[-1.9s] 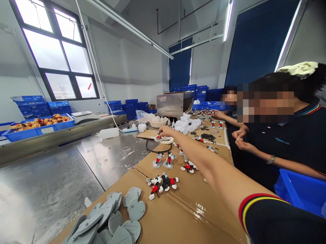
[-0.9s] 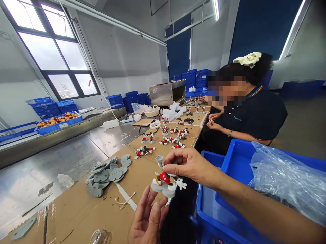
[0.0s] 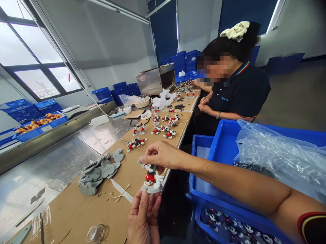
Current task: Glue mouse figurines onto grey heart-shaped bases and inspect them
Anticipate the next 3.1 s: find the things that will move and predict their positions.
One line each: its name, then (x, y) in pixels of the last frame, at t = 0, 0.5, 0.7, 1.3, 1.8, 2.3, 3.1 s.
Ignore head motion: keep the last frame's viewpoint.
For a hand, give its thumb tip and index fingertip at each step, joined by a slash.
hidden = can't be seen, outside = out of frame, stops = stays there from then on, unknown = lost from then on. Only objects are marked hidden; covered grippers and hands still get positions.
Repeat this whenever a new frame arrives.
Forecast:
mouse figurine on grey heart base: (151, 178) (147, 178) (147, 182) (154, 188) (155, 192) (156, 187) (158, 187)
left hand: (148, 188)/(145, 187) (144, 189)/(135, 183) (148, 193)/(135, 184) (160, 200)/(144, 184) (158, 201)/(148, 181) (160, 199)/(161, 184) (161, 197)/(161, 183)
right hand: (137, 161)/(146, 164) (144, 181)/(144, 172) (154, 182)/(149, 178) (168, 183)/(160, 191) (164, 191)/(152, 194) (155, 184)/(153, 178) (156, 186)/(154, 178)

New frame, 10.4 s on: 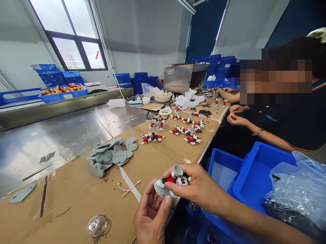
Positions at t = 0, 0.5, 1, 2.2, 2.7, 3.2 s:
mouse figurine on grey heart base: (171, 182) (171, 194) (164, 206) (173, 223) (170, 232) (174, 218)
left hand: (169, 194)/(156, 181) (167, 207)/(155, 195) (157, 213)/(159, 207) (169, 242)/(152, 213) unknown
right hand: (166, 184)/(164, 183) (162, 195)/(163, 193) (166, 220)/(156, 210) (169, 227)/(165, 225) (164, 234)/(157, 228) (170, 216)/(160, 215)

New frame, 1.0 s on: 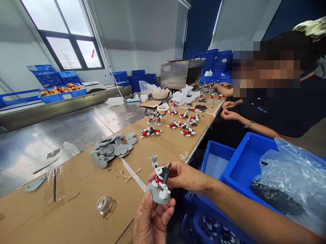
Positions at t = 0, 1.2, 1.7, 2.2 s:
mouse figurine on grey heart base: (160, 182) (168, 194) (166, 201) (169, 192)
left hand: (156, 190)/(157, 185) (164, 202)/(152, 191) unknown
right hand: (161, 188)/(154, 185) (165, 196)/(162, 197) (161, 202)/(155, 201) (166, 191)/(158, 192)

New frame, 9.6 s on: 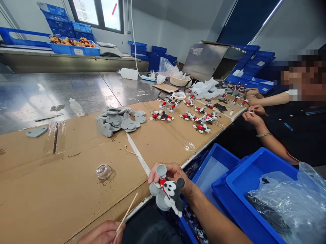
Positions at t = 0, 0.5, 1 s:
mouse figurine on grey heart base: (166, 190) (164, 189) (158, 201)
right hand: (165, 182)/(157, 184) (159, 183)/(155, 180) (153, 190)/(153, 189)

